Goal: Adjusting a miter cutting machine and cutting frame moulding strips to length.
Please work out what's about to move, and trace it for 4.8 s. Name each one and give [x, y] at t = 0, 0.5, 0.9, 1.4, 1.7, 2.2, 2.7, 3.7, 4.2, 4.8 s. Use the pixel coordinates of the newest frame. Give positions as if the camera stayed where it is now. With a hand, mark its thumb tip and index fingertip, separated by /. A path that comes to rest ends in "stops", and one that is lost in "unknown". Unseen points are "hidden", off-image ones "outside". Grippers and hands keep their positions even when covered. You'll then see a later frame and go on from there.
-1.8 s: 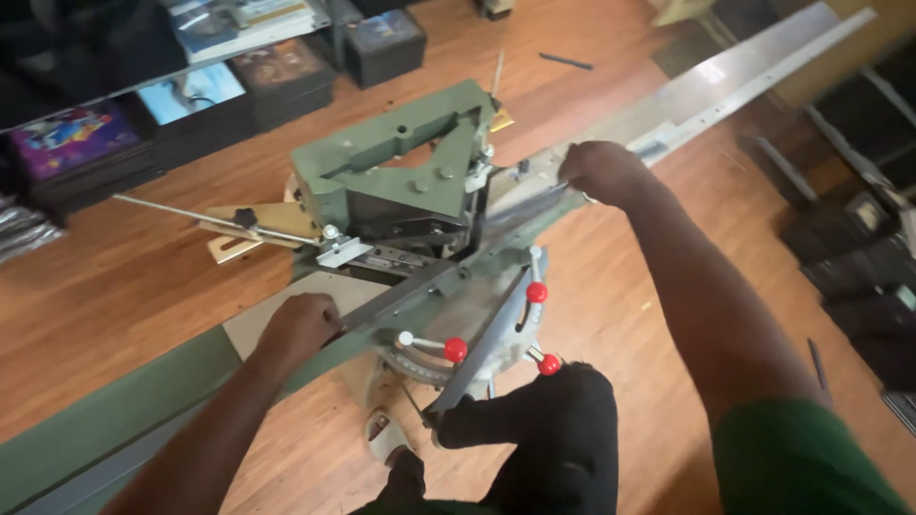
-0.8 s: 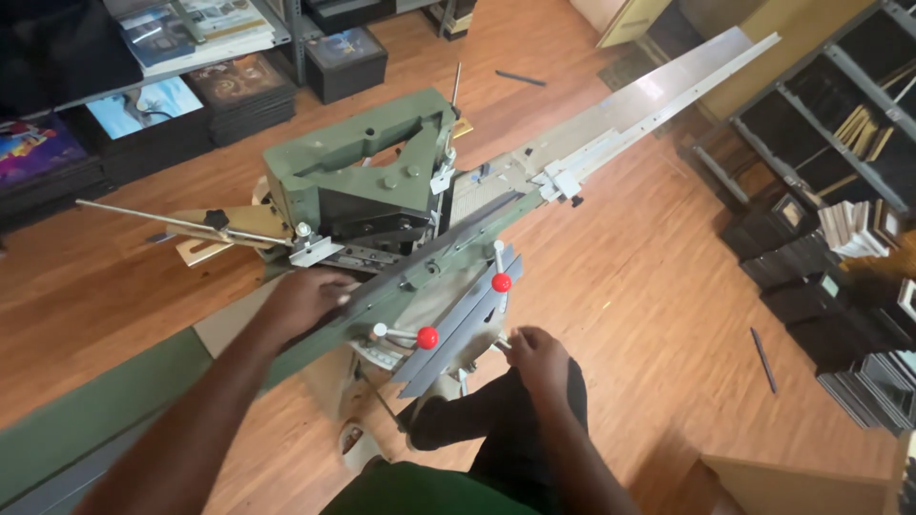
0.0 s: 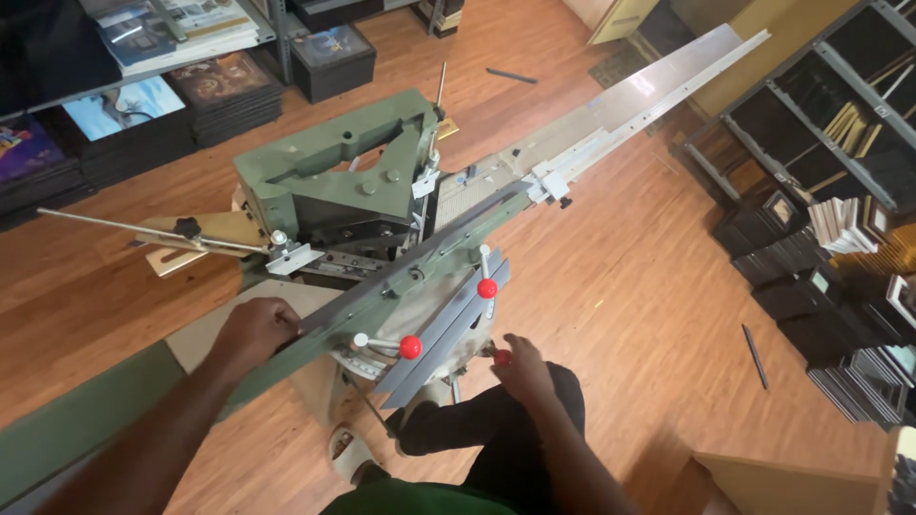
long dark moulding strip: [351, 298] [336, 313] [319, 327] [318, 328] [318, 332] [309, 326] [312, 325] [313, 312] [308, 315] [325, 308]
lever with red ball knob: [502, 358] [496, 364] [503, 348] [491, 379] [508, 337] [503, 335] [510, 308] [508, 291] [512, 286] [514, 331]
green triangular cutter head: [351, 169] [351, 169] [343, 195] [337, 198] [353, 196] [339, 200] [347, 188] [346, 176] [352, 190] [375, 151]
left hand: [297, 333]/[292, 331] [297, 340]/[288, 337] [280, 353]/[272, 352] [281, 352]/[269, 349] [281, 356]/[271, 354] [273, 349]/[265, 345] [275, 345]/[267, 345] [277, 334]/[270, 335] [275, 333]/[268, 331] [294, 332]/[285, 328]
right hand: [498, 354]/[509, 334] [485, 351]/[489, 350] [479, 342]/[490, 341] [478, 367]/[477, 355] [489, 333]/[498, 333] [480, 328]/[487, 327] [487, 309]/[496, 304] [488, 298]/[494, 291] [492, 291]/[498, 281] [518, 324]/[515, 311]

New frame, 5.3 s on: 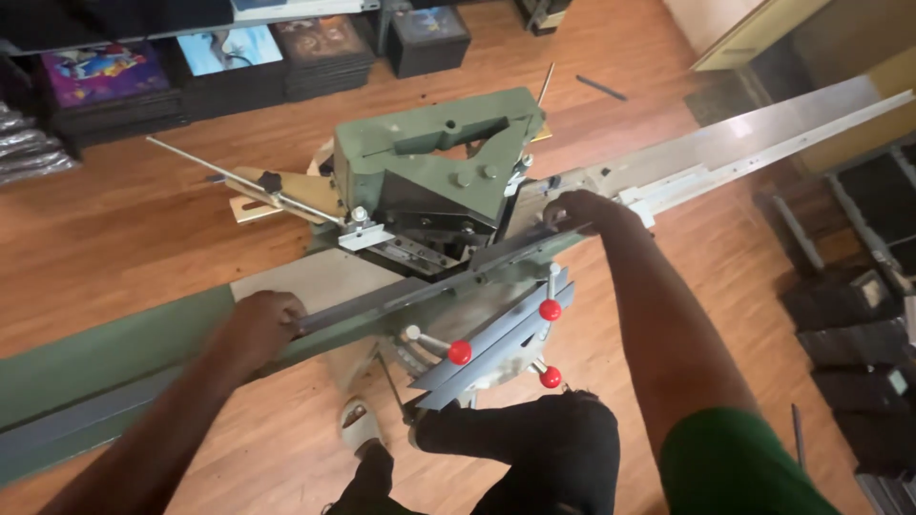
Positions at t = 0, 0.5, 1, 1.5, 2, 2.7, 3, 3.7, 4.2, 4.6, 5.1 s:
long dark moulding strip: [343, 310] [372, 293] [341, 291] [397, 283] [350, 299] [325, 313] [321, 317] [315, 320] [315, 321] [314, 314] [322, 311]
short grey mitred moulding piece: [541, 235] [602, 200] [477, 330] [460, 355] stops
lever with red ball knob: [550, 376] [550, 376] [550, 376] [528, 392] [529, 376] [529, 361] [538, 349] [515, 387] [542, 337] [504, 393] [555, 317]
green triangular cutter head: [444, 157] [444, 157] [444, 157] [444, 157] [444, 157] [400, 166] [403, 179] [395, 171] [402, 187] [392, 167] [422, 179]
left hand: [294, 326]/[300, 318] [336, 301]/[335, 299] [289, 298]/[283, 301] [361, 297]/[368, 282] [298, 318]/[294, 314] [281, 333]/[274, 326] [276, 335]/[270, 331] [274, 338]/[265, 333] [275, 337]/[267, 332] [276, 334]/[268, 329] [282, 328]/[274, 320]
right hand: [556, 231]/[550, 223] [639, 214]/[642, 212] [485, 333]/[483, 335] [525, 371]/[518, 377] [516, 378]/[529, 360] [499, 350]/[509, 348] [514, 343]/[525, 345] [497, 368]/[501, 367] [523, 332]/[527, 328] [493, 376]/[497, 374] [526, 313]/[535, 306]

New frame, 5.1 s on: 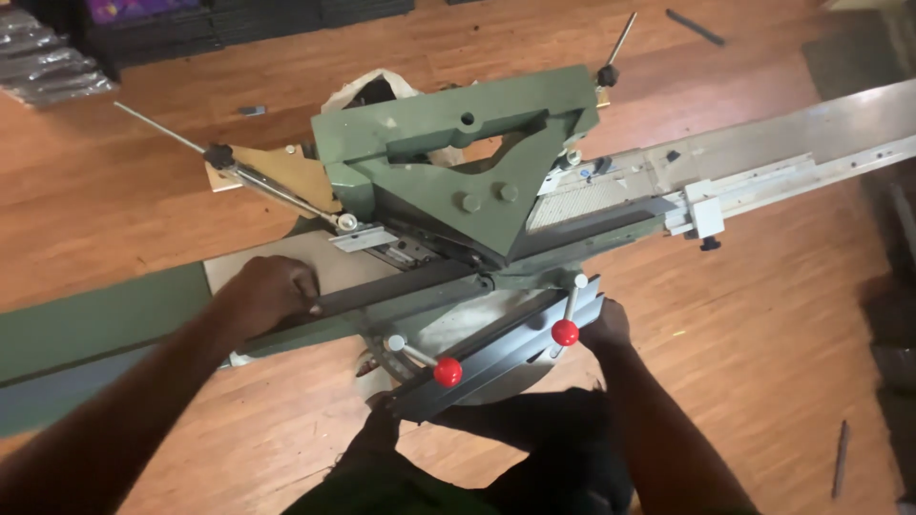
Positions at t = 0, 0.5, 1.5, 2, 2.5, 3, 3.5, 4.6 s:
long dark moulding strip: [355, 296] [359, 293] [377, 269] [448, 256] [406, 258] [380, 267] [377, 273] [347, 298]
short grey mitred moulding piece: hidden [576, 225] [587, 206] [642, 325] [514, 343] [468, 378] stops
lever with red ball knob: [603, 323] [602, 320] [586, 368] [586, 368] [574, 374] [559, 381] [541, 375] [556, 375]
green triangular cutter head: [462, 166] [454, 162] [471, 109] [471, 109] [471, 109] [471, 109] [471, 109] [402, 181]
left hand: [313, 310]/[307, 301] [325, 310]/[316, 304] [331, 281]/[337, 273] [421, 258]/[428, 253] [355, 269]/[357, 263] [329, 286]/[330, 277] [326, 294]/[334, 280] [307, 313]/[296, 305]
right hand: [571, 314]/[582, 308] [574, 310]/[583, 306] [608, 199]/[597, 193] [634, 328]/[636, 348] [522, 321]/[519, 339] [578, 379]/[567, 390] [526, 377]/[549, 352] [525, 359]/[538, 363]

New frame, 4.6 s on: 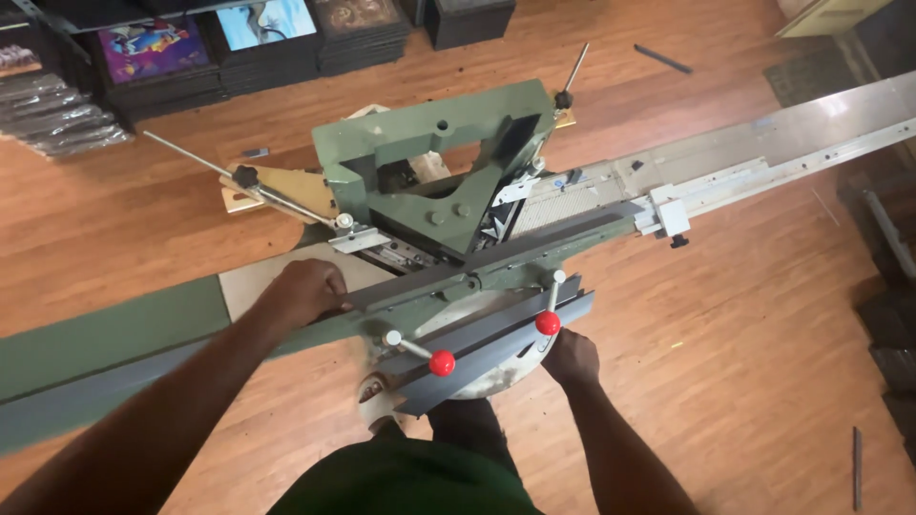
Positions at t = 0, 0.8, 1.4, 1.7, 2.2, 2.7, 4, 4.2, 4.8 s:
long dark moulding strip: [379, 292] [377, 291] [382, 287] [376, 290] [374, 290] [381, 285] [395, 267] [383, 276] [383, 274]
short grey mitred moulding piece: hidden hidden [556, 223] [556, 223] [556, 223] [556, 223] [572, 205] [592, 207] [597, 203]
lever with red ball knob: [568, 355] [576, 335] [551, 370] [586, 318] [582, 330] [588, 313] [619, 280] stops
green triangular cutter head: [437, 177] [434, 166] [430, 147] [441, 168] [432, 173] [443, 158] [487, 135] stops
left hand: [346, 306]/[335, 300] [345, 306]/[336, 300] [347, 302]/[337, 294] [343, 304]/[335, 301] [345, 305]/[336, 298] [351, 296]/[341, 293] [351, 281]/[357, 273] [340, 286]/[340, 282] [344, 289]/[343, 280]
right hand: [539, 342]/[551, 345] [546, 322]/[555, 307] [536, 352]/[538, 345] [552, 312]/[564, 294] [548, 316]/[557, 304] [555, 306]/[562, 293] [622, 191]/[609, 176] [601, 209]/[592, 196] [616, 208]/[595, 201]

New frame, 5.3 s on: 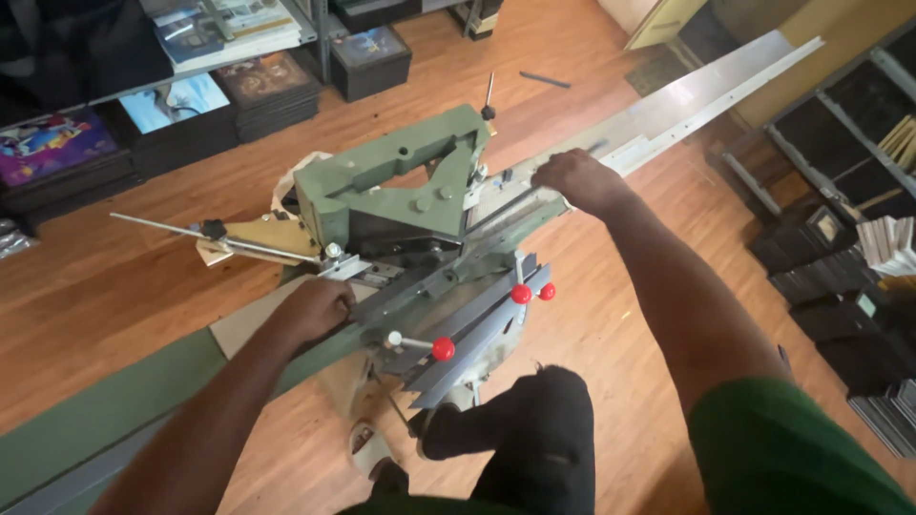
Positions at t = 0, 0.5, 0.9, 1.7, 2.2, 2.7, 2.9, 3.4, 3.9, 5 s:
long dark moulding strip: [379, 300] [355, 321] [353, 318] [378, 307] [360, 313] [361, 305] [380, 300] [354, 326] [339, 334] [323, 347]
short grey mitred moulding piece: [532, 192] [547, 194] [544, 200] [531, 359] [481, 355] [489, 356] [489, 363] [460, 394] stops
lever with red ball knob: [547, 292] [547, 292] [547, 292] [547, 292] [547, 292] [547, 292] [546, 300] [543, 319] [542, 333] [518, 373]
green triangular cutter head: [404, 182] [404, 182] [404, 182] [404, 182] [404, 182] [404, 182] [404, 182] [404, 182] [373, 220] [358, 209]
left hand: [347, 312]/[350, 305] [320, 339]/[322, 329] [323, 341]/[323, 328] [341, 324]/[346, 314] [328, 331]/[329, 320] [321, 327]/[324, 314] [343, 311]/[354, 300] [312, 345]/[310, 343] [302, 355]/[297, 346] [293, 368]/[280, 366]
right hand: [561, 188]/[536, 178] [563, 184]/[540, 184] [565, 182]/[544, 185] [529, 370]/[520, 366] [480, 356]/[476, 356] [486, 364]/[484, 365] [484, 364]/[486, 377] [513, 396]/[518, 406] [510, 335]/[521, 315] [494, 366]/[500, 365]

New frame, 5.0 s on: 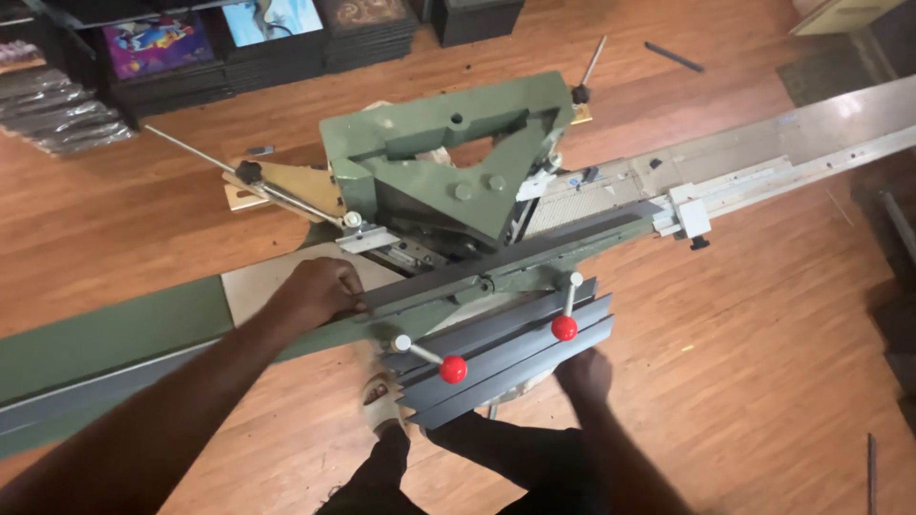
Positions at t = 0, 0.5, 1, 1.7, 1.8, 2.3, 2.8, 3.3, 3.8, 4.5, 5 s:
long dark moulding strip: [394, 292] [393, 289] [396, 288] [392, 294] [390, 295] [398, 291] [395, 297] [406, 287] [432, 293] [423, 281] [426, 268]
short grey mitred moulding piece: hidden hidden hidden hidden hidden [579, 235] [579, 235] [579, 235] [579, 235] [650, 193] [565, 349]
lever with red ball knob: [580, 370] [573, 373] [577, 370] [595, 348] [594, 349] [562, 385] [613, 330] [596, 356] [605, 390] [605, 390] hidden
green triangular cutter head: [454, 162] [453, 155] [452, 165] [454, 166] [451, 170] [445, 161] [458, 175] [462, 173] [497, 146] stops
left hand: [363, 305]/[352, 300] [358, 297]/[352, 296] [358, 296]/[351, 294] [352, 302]/[349, 296] [352, 303]/[350, 297] [363, 300]/[357, 299] [358, 302]/[353, 298] [369, 294]/[364, 292] [394, 306]/[385, 298] [382, 294]/[382, 287] [389, 280]/[381, 275]
right hand: [554, 356]/[561, 357] [561, 354]/[565, 355] [558, 351]/[562, 348] [560, 329]/[572, 318] [559, 332]/[572, 318] [553, 365]/[560, 371] [591, 309]/[583, 308] [567, 336]/[580, 332] [686, 292]/[693, 300] [673, 184]/[667, 179] [570, 351]/[567, 353]

